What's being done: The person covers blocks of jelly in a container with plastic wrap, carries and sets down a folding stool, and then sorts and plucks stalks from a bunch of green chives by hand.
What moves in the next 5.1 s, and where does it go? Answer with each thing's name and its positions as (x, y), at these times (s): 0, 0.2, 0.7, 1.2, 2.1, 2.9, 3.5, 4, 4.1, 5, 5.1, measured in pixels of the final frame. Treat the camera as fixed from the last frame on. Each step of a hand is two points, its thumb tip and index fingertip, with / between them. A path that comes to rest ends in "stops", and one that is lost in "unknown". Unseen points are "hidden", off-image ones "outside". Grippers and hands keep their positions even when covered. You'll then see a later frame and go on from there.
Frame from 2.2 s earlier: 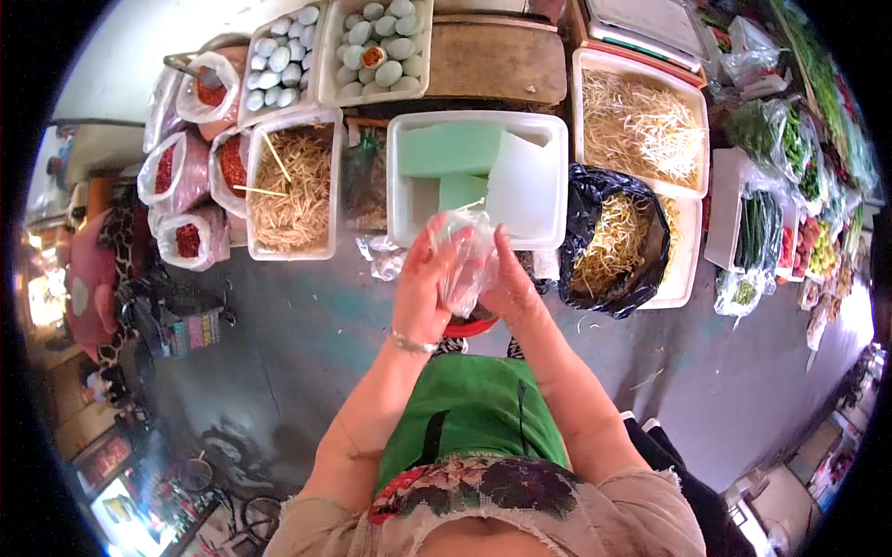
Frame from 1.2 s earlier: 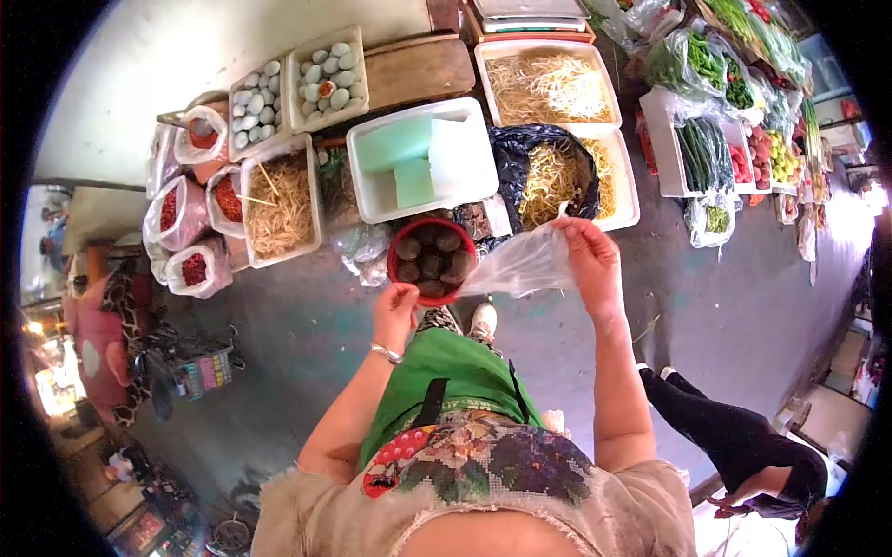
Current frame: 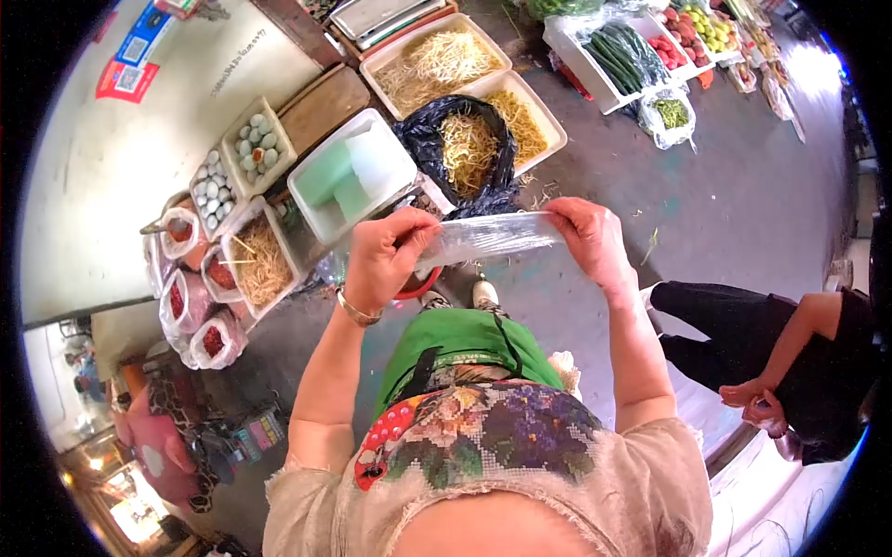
clear plastic wrap sheet: (491, 237) (501, 236) (496, 236) (482, 221) (467, 255) (454, 254) (417, 255) (361, 255) (354, 255) (343, 257) (338, 250)
left hand: (436, 230)/(435, 230) (442, 239)/(440, 239) (386, 237)/(388, 239) (351, 154)/(365, 161) (475, 197)/(479, 200) (449, 243)/(447, 238) (383, 235)/(389, 228) (314, 237)/(318, 224) (294, 239)/(299, 228) (277, 276)/(283, 272) (280, 270)/(284, 267)
right hand: (555, 218)/(555, 212) (577, 205)/(576, 199) (610, 185)/(599, 187) (591, 186)/(576, 196) (550, 212)/(543, 192) (455, 209)/(456, 223) (448, 259)/(450, 259) (436, 255)/(436, 249) (429, 248)/(432, 242) (408, 236)/(414, 229) (401, 227)/(407, 221)

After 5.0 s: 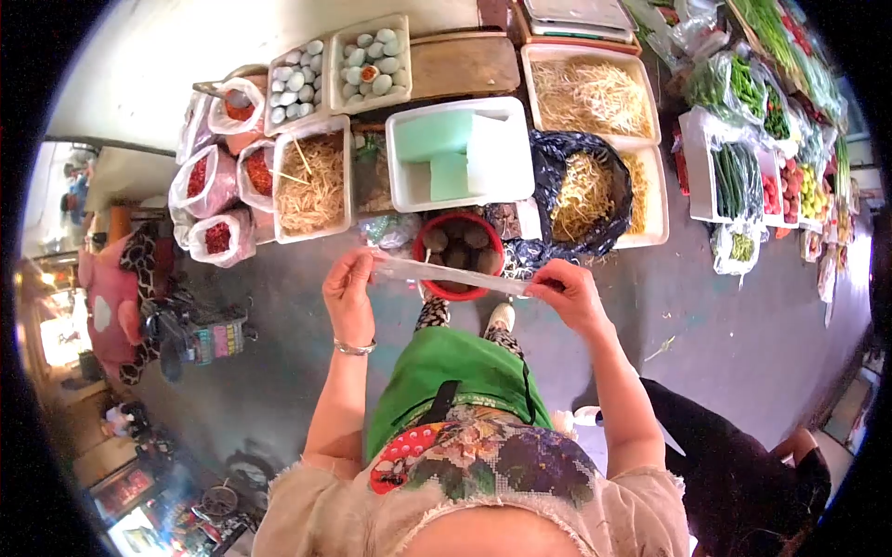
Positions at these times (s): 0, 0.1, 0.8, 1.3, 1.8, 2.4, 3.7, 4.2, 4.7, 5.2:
clear plastic wrap sheet: (453, 276) (442, 257) (451, 165) (449, 151) (450, 142) (453, 145) (442, 144) (444, 138) (460, 148) (460, 153)
left hand: (361, 255)/(369, 252) (359, 239)/(365, 237) (394, 148)/(394, 148) (397, 124)/(393, 124) (397, 121)/(391, 119) (396, 127)/(401, 124) (396, 130)/(397, 132) (402, 157)/(402, 150) (427, 166)/(425, 169) (428, 179)/(427, 182)
right hand: (530, 290)/(537, 284) (522, 271)/(529, 266) (511, 137)/(510, 140) (511, 120)/(516, 120) (509, 112)/(515, 111) (508, 112)/(528, 103) (473, 143)/(478, 120) (507, 153)/(517, 149) (497, 161)/(501, 166) (505, 158)/(506, 162)

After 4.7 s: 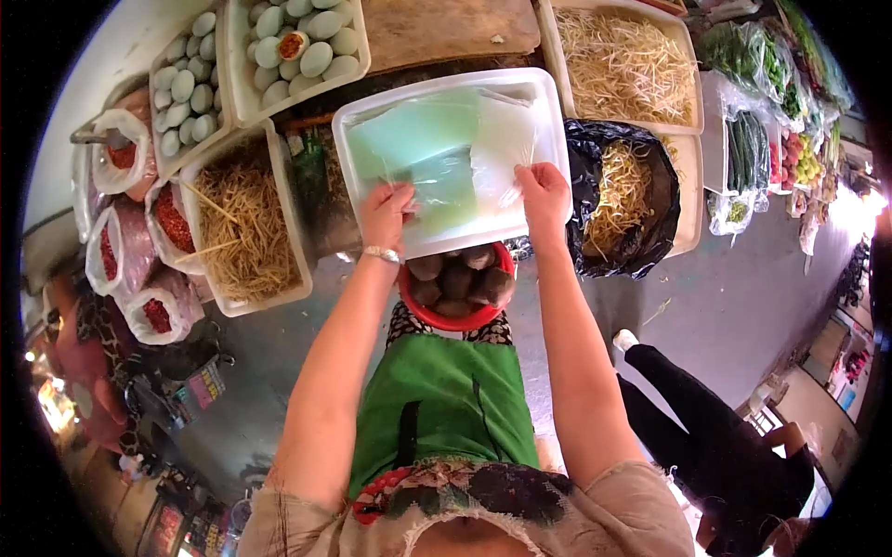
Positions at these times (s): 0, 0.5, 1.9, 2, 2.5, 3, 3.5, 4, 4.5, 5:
clear plastic wrap sheet: (460, 153) (463, 165) (458, 170) (459, 164) (470, 160) (459, 162) (458, 162) (451, 163) (442, 160) (457, 161)
left hand: (410, 185)/(406, 189) (415, 210)/(412, 211) (395, 243)/(391, 239) (393, 249)/(390, 242) (474, 241)/(472, 219) (538, 254)/(534, 244) (435, 161)/(426, 123) (425, 145)/(419, 108) (422, 144)/(400, 107) (361, 138)/(361, 106)
right hand: (518, 171)/(521, 176) (535, 172)/(533, 175) (560, 223)/(558, 214) (564, 229)/(561, 217) (533, 182)/(526, 142) (519, 170)/(531, 125) (499, 141)/(507, 105) (441, 135)/(445, 102) (458, 121)/(471, 112) (586, 365)/(592, 350)

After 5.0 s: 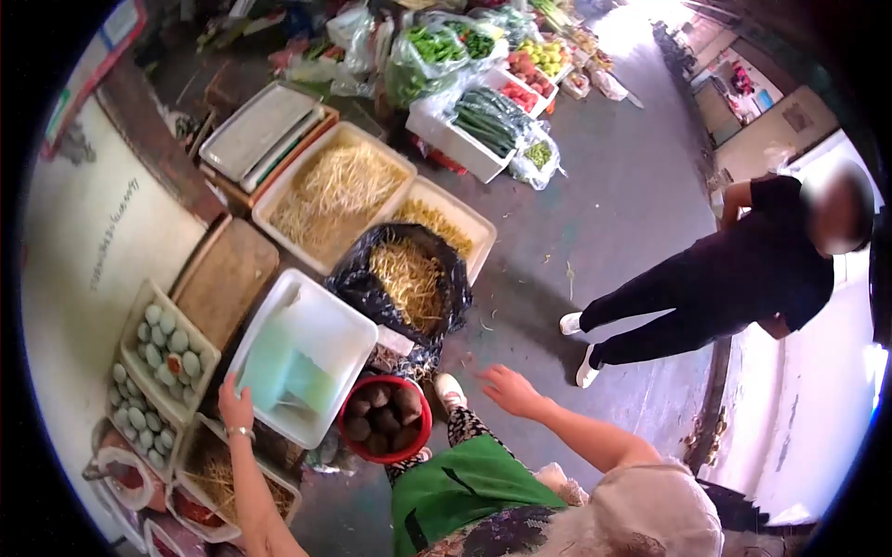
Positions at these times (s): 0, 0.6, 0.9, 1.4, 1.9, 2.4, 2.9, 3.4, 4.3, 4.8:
left hand: (245, 390)/(231, 373) (442, 492)/(431, 490) (500, 397)/(490, 411) (508, 349)/(500, 353) (499, 214)/(490, 218) (418, 166)/(414, 173) (233, 22)/(222, 30) (291, 25)/(289, 32) (324, 65)/(317, 76) (291, 123)/(287, 135)
right hand: (485, 390)/(480, 377) (607, 409)/(602, 411) (639, 348)/(637, 355) (613, 237)/(608, 237) (623, 206)/(620, 208) (452, 68)/(445, 71) (344, 27)/(337, 32) (315, 15)/(313, 20) (229, 65)/(230, 69) (212, 93)/(210, 99)

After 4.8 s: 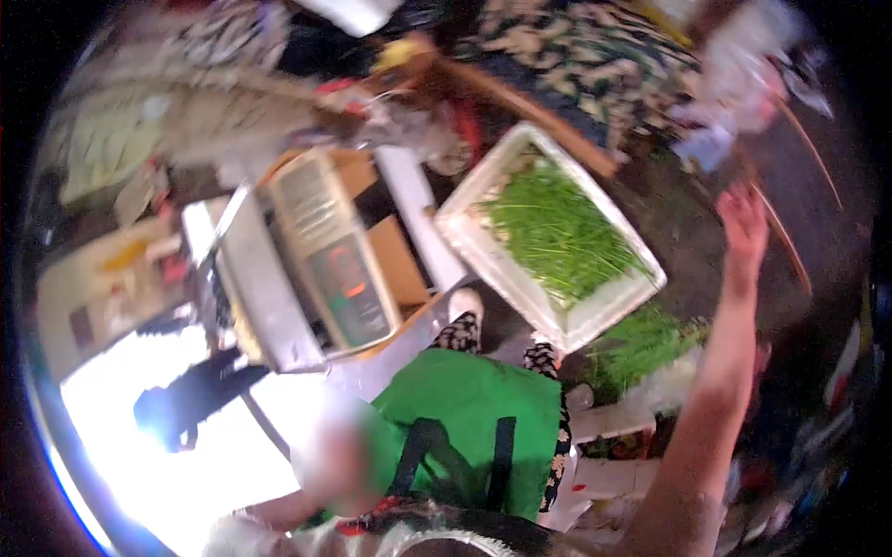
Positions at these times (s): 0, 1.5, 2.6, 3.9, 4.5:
wooden folding stool with woven seat: (790, 188) (824, 264) (535, 486) (251, 455) (257, 459)
left hand: (335, 327)/(331, 309) (376, 500)/(372, 481) (394, 531)/(400, 517) (244, 504)/(250, 502) (246, 493)/(249, 494)

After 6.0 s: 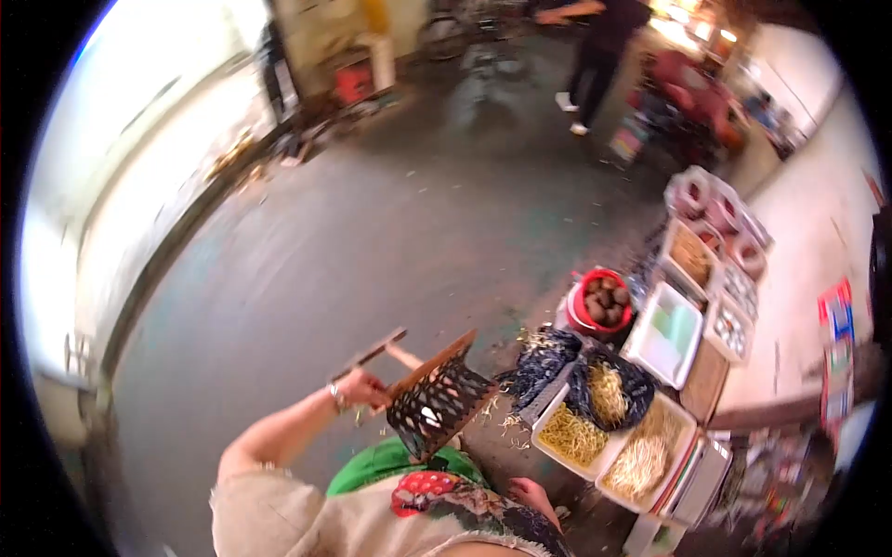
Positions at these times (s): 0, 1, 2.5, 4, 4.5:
wooden folding stool with woven seat: (438, 400) (219, 345) (159, 190) (163, 176) (163, 176)
left hand: (385, 401)/(380, 398) (200, 368)/(201, 371) (146, 203)/(146, 204) (130, 243)/(129, 244) (159, 194)/(162, 195)
right hand: (508, 491)/(506, 485) (366, 358)/(368, 355) (216, 176)/(220, 177) (160, 211)/(163, 211) (130, 261)/(131, 266)

